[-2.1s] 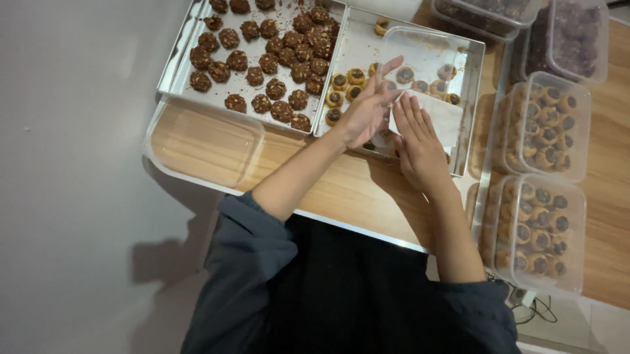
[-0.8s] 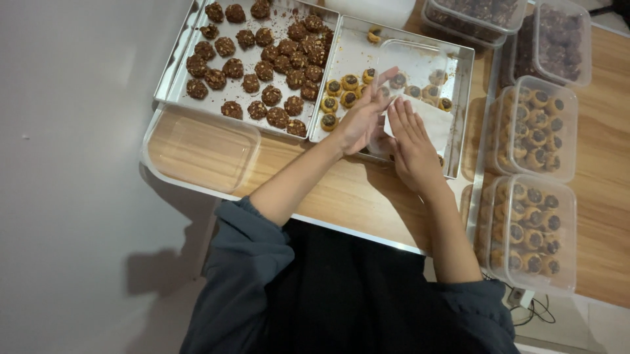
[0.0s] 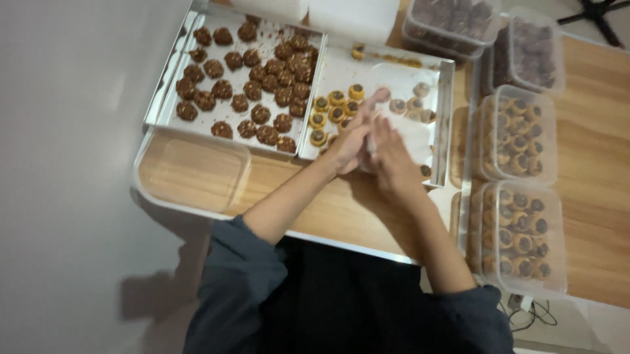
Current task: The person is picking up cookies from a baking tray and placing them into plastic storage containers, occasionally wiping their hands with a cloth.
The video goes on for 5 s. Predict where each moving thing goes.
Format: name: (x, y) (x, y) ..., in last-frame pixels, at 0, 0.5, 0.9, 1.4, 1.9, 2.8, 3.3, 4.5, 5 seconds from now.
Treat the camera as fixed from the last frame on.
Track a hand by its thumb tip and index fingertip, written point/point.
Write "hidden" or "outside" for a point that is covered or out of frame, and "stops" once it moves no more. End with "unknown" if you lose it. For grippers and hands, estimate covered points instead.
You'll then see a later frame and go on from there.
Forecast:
clear plastic lid: (394, 123) (400, 134) (401, 144) (400, 143) (401, 143) (418, 142) (425, 142) (421, 151) (412, 141)
white paper tissue: (409, 140) (425, 133) (445, 122) (438, 125) (427, 138) (440, 139) (428, 146) (427, 163) (442, 161)
left hand: (375, 113)/(380, 92) (396, 120)/(403, 95) (391, 125)/(391, 98) (390, 138)/(392, 107) (384, 141)/(388, 109) (391, 147)/(401, 112) (396, 152)/(400, 121) (405, 170)/(433, 159) (416, 204)/(436, 146)
right hand: (370, 160)/(368, 125) (388, 149)/(393, 118) (404, 138)/(418, 102) (403, 144)/(423, 106) (387, 158)/(400, 120) (402, 153)/(412, 116) (402, 161)/(408, 125) (422, 182)/(426, 162) (454, 160)/(449, 150)

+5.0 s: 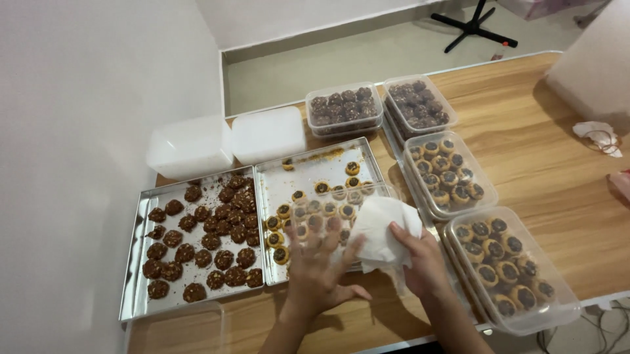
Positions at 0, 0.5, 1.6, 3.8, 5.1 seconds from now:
clear plastic lid: (345, 231) (340, 239) (344, 227) (373, 275) (370, 272)
white paper tissue: (384, 231) (390, 228) (359, 233) (350, 266) (358, 267)
left hand: (372, 291)/(357, 234) (313, 239)/(310, 216) (317, 256)/(317, 235) (400, 332)/(409, 322) (392, 316)/(406, 316)
right hand: (392, 227)/(386, 217) (415, 219)/(402, 214) (348, 250)/(343, 224) (376, 271)/(356, 262) (389, 253)/(349, 262)

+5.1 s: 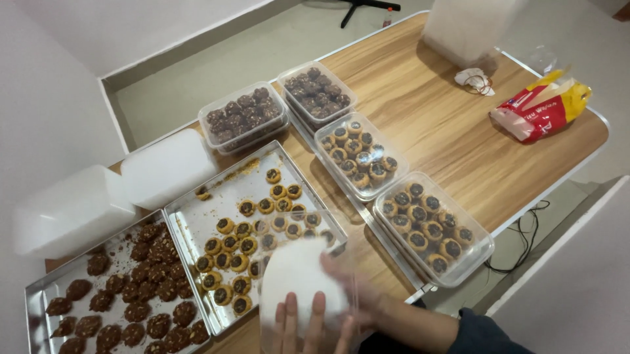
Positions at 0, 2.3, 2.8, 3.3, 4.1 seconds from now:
clear plastic lid: (308, 285) hidden (276, 282) (250, 274) (268, 288)
white paper tissue: (300, 280) (320, 254) (309, 274) (286, 310) (281, 332)
right hand: (325, 255)/(291, 277) (310, 283)/(308, 266) (300, 302)/(290, 277) outside/(271, 352) outside/(267, 353)

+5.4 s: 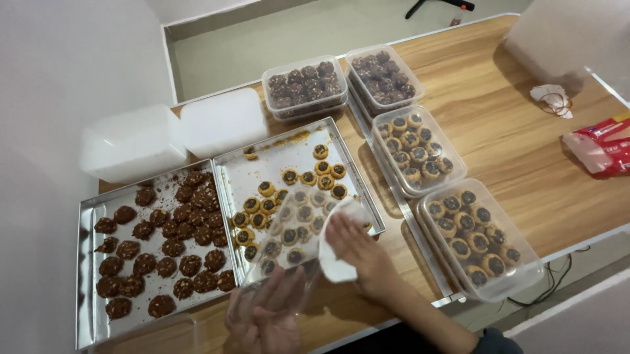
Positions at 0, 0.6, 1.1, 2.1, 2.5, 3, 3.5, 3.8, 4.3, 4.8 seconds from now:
clear plastic lid: (285, 258) (302, 255) (303, 253) (299, 262) (309, 260) (308, 262) (310, 255) (317, 257) (314, 254) (306, 256)
white paper tissue: (343, 241) (336, 255) (350, 235) (352, 238) (317, 302) (318, 303) (317, 297) (337, 246) (334, 256) (339, 256)
left hand: (256, 310)/(260, 283) (268, 310)/(282, 278) (281, 309)/(292, 276) (260, 293)/(293, 273) (290, 317)/(298, 271) (279, 299)/(299, 277) (284, 288)/(300, 268) (304, 301)/(319, 266) (292, 292)/(302, 269) (280, 310)/(282, 282)
right hand: (339, 263)/(324, 240) (337, 277)/(325, 252) (340, 258)/(340, 225) (344, 264)/(336, 231) (325, 311)/(305, 294) (325, 310)/(304, 294) (326, 310)/(303, 288) (332, 281)/(325, 252) (332, 276)/(323, 255) (337, 284)/(323, 260)

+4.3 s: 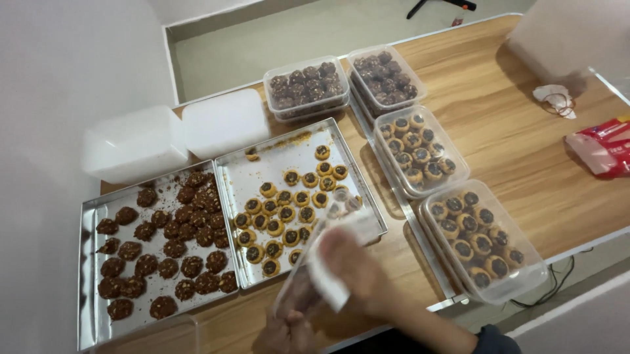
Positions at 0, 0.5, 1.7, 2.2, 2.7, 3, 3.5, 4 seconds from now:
clear plastic lid: (317, 256) (309, 257) (305, 262) (314, 264) (315, 279) (318, 273) (327, 275) (305, 281)
white paper tissue: (337, 258) (342, 258) (319, 318) (324, 320) (337, 288) (323, 316) (317, 323) (317, 341)
left hand: (295, 294)/(305, 271) (282, 312)/(285, 284) (272, 322)/(266, 290) (279, 317)/(283, 290) (287, 332)/(291, 295) (285, 330)/(288, 295) (285, 328)/(293, 299) (263, 335)/(263, 300)
right hand: (335, 278)/(326, 256) (340, 285)/(326, 261) (325, 337)/(299, 318) (334, 339)/(309, 313) (337, 319)/(323, 282) (328, 338)/(312, 308) (324, 340)/(299, 315) outside/(292, 340)

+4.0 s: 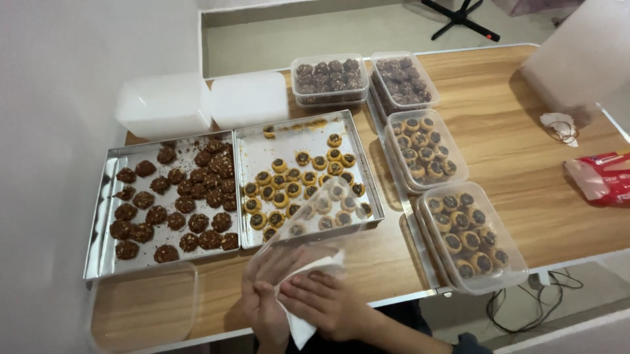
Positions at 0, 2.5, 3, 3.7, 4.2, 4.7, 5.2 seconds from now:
clear plastic lid: (305, 241) hidden (220, 294) (254, 301) outside outside outside
white paper tissue: (307, 298) (508, 203) stops
empty clear plastic container: (144, 308) (144, 308) (144, 308) (144, 308) (144, 308) (154, 301) (196, 291)
right hand: (309, 313)/(285, 293) (535, 226)/(563, 221) (532, 223)/(537, 218) (348, 280)/(338, 249) (282, 273)/(268, 281) (205, 282)/(214, 277) (248, 295)/(247, 282)

